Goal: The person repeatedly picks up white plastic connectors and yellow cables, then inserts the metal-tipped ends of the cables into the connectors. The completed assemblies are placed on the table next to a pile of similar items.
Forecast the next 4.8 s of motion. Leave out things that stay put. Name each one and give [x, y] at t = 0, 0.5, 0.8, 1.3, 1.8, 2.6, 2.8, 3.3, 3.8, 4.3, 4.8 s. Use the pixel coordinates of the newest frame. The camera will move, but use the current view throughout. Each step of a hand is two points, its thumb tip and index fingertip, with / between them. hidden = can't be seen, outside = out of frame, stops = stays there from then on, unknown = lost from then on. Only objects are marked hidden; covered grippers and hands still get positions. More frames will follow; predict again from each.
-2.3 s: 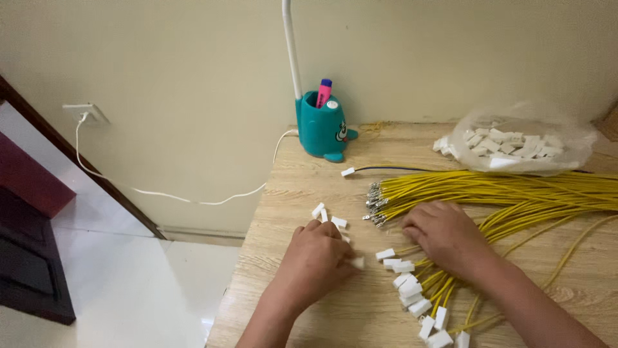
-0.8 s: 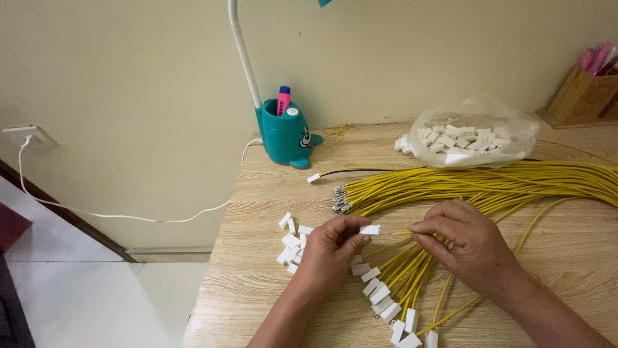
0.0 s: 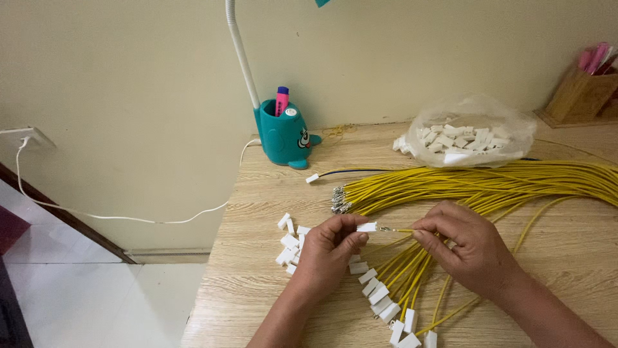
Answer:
white plastic connector: [367, 227] [368, 227] [368, 229] [372, 230] [369, 231] [378, 238] [382, 244] [385, 279] [374, 277] stops
yellow cable with metal tip: [404, 230] [402, 233] [402, 233] [402, 235] [402, 235] [398, 242] [397, 245] [407, 265] hidden hidden hidden
yellow cable with metal tip: hidden hidden hidden hidden hidden hidden hidden hidden [365, 213] [386, 213] [402, 218]
left hand: [365, 236]/[368, 223] [367, 236]/[367, 224] [366, 238]/[368, 225] [369, 238]/[372, 224] [368, 236]/[370, 226] [377, 247]/[376, 234] [382, 250]/[382, 242] [348, 227]/[348, 216] [320, 236]/[309, 220] [300, 238]/[299, 240] [367, 209]/[373, 205]
right hand: [416, 234]/[415, 233] [413, 235]/[413, 233] [413, 235]/[412, 231] [411, 236]/[412, 234] [413, 238]/[412, 233] [403, 244]/[405, 242] [401, 248]/[401, 244] [405, 242]/[407, 252] [372, 212]/[375, 209] [395, 213]/[390, 207] [412, 218]/[409, 215]

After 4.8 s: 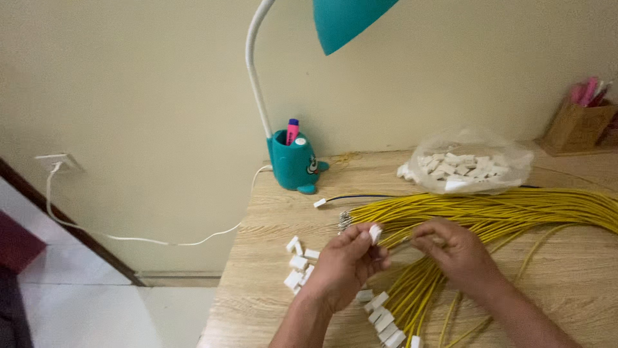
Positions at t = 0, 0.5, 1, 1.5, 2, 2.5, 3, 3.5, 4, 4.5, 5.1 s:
white plastic connector: [375, 233] [363, 232] [381, 243] [371, 236] [367, 240] [370, 242] [373, 245] [376, 244] [374, 250] [381, 291] [381, 291]
yellow cable with metal tip: [406, 242] [402, 242] [395, 250] [394, 239] [394, 242] [394, 242] [391, 247] [389, 248] [391, 252] [406, 280] [406, 280]
left hand: [371, 233]/[377, 229] [367, 241]/[366, 228] [382, 250]/[383, 234] [371, 244]/[371, 226] [363, 242]/[370, 236] [364, 239]/[370, 239] [370, 243]/[374, 242] [373, 246]/[377, 242] [374, 242]/[377, 245] [313, 257]/[317, 245] [316, 242]/[315, 245]
right hand: [415, 242]/[412, 239] [410, 246]/[404, 240] [399, 251]/[392, 248] [402, 241]/[402, 238] [402, 242]/[404, 239] [401, 243]/[401, 239] [396, 248]/[397, 244] [393, 248]/[394, 246] [396, 253]/[393, 253] [392, 254]/[385, 240] [397, 239]/[391, 227]

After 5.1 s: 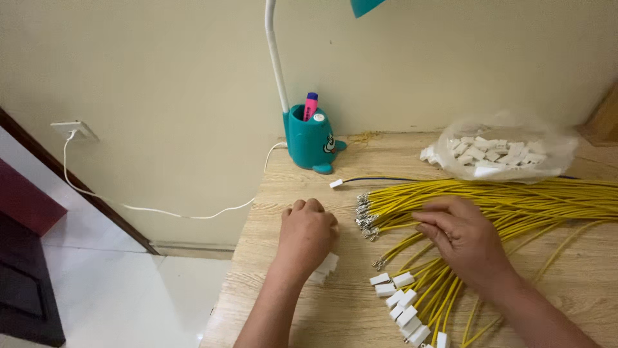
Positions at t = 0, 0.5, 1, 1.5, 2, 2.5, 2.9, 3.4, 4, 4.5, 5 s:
white plastic connector: hidden [382, 208] [385, 207] [387, 207] [388, 208] [385, 207] [396, 215] [403, 217] [405, 254] hidden hidden
yellow cable with metal tip: [406, 224] [413, 218] [429, 211] [434, 212] [432, 212] [429, 216] [426, 222] [420, 225] [421, 249] hidden hidden
left hand: [332, 225]/[329, 228] [376, 203]/[381, 195] [375, 206]/[372, 199] [378, 208]/[379, 200] [379, 209]/[381, 200] [377, 208]/[377, 199] [389, 214]/[390, 205] [399, 216]/[395, 207] [387, 230]/[391, 217] [335, 262]/[341, 241] [335, 269]/[333, 255]
right hand: [420, 227]/[414, 214] [437, 223]/[427, 211] [448, 216]/[447, 209] [453, 214]/[451, 206] [449, 216]/[449, 208] [443, 219]/[452, 217] [437, 225]/[436, 220] [425, 227]/[432, 223] [422, 255]/[424, 257] [406, 249]/[394, 232] [411, 230]/[409, 224]

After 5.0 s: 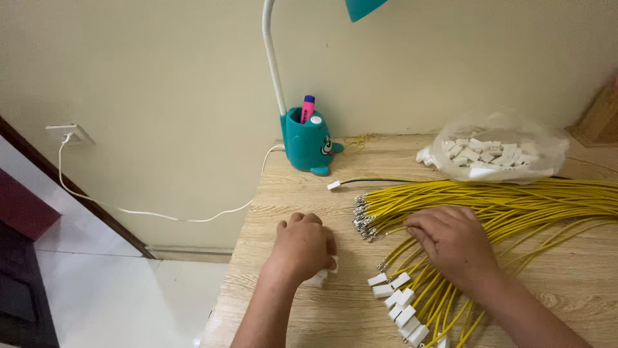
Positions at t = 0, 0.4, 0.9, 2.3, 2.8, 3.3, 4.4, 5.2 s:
white plastic connector: hidden hidden [313, 279] [376, 218] [379, 224] [371, 210] [378, 221] [378, 223]
yellow cable with metal tip: [398, 229] [399, 231] [399, 232] [409, 223] stops
left hand: [334, 270]/[332, 256] [313, 232]/[323, 220] [324, 298]/[312, 272] [377, 228]/[379, 209] [383, 235]/[382, 216] [374, 216]/[373, 203] [373, 204]/[368, 220] [373, 205]/[364, 223]
right hand: [409, 230]/[407, 225] [411, 233]/[409, 226] [409, 235]/[408, 228] [419, 227]/[414, 223] stops

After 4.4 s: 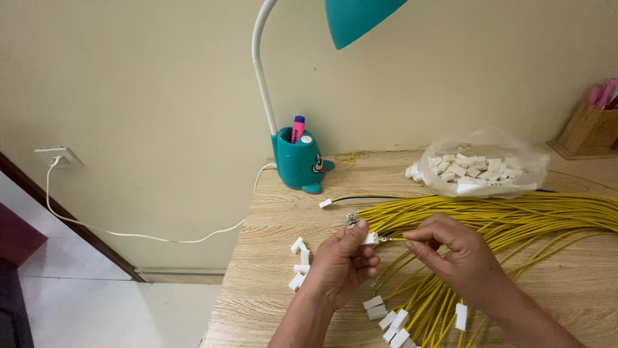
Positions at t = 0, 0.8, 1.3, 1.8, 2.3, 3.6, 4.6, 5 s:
white plastic connector: [370, 238] [370, 240] [372, 243] [379, 247] [388, 254] hidden hidden hidden
yellow cable with metal tip: [399, 239] [398, 241] [396, 244] [392, 249] [394, 256] hidden hidden hidden
white plastic connector: hidden hidden hidden hidden hidden [330, 275] [367, 244] [371, 240]
left hand: [365, 221]/[360, 237] [365, 222]/[356, 241] [368, 225]/[359, 242] [376, 229]/[363, 246] [384, 235]/[375, 251] [328, 289]/[340, 288] [365, 235]/[373, 229] [362, 231]/[362, 234]
right hand: [409, 244]/[404, 240] [409, 246]/[404, 242] [408, 249]/[402, 246] [399, 254]/[396, 248] [398, 259]/[395, 258] [411, 246]/[406, 243] stops

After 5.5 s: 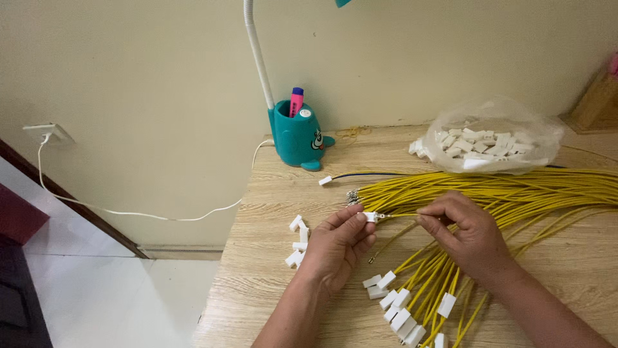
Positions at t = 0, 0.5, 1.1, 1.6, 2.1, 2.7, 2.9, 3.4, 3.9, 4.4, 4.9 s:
white plastic connector: [369, 217] [369, 217] [369, 219] [372, 223] [381, 229] [382, 226] [384, 223] [377, 226] [382, 230] [379, 274] [379, 274]
yellow cable with metal tip: [406, 215] [405, 217] [400, 223] [398, 226] [397, 230] [397, 227] [397, 226] [395, 231] [395, 234] [402, 264] [402, 264]
white plastic connector: hidden hidden hidden hidden hidden hidden hidden hidden [325, 253] [325, 253] [351, 239]
left hand: [363, 217]/[361, 208] [361, 215]/[360, 210] [362, 214]/[358, 213] [365, 217]/[360, 218] [376, 222]/[371, 224] [376, 223]/[371, 223] [377, 222]/[373, 219] [382, 228]/[369, 220] [387, 229]/[374, 226] [303, 219]/[307, 209] [333, 259]/[334, 252]
right hand: [420, 219]/[421, 217] [419, 221]/[419, 219] [416, 227]/[414, 222] [412, 229]/[405, 221] [409, 230]/[404, 223] [409, 229]/[404, 221] [407, 230]/[401, 219] [404, 232]/[401, 225] [404, 234]/[400, 229] [402, 238]/[396, 233] [393, 244]/[393, 244]

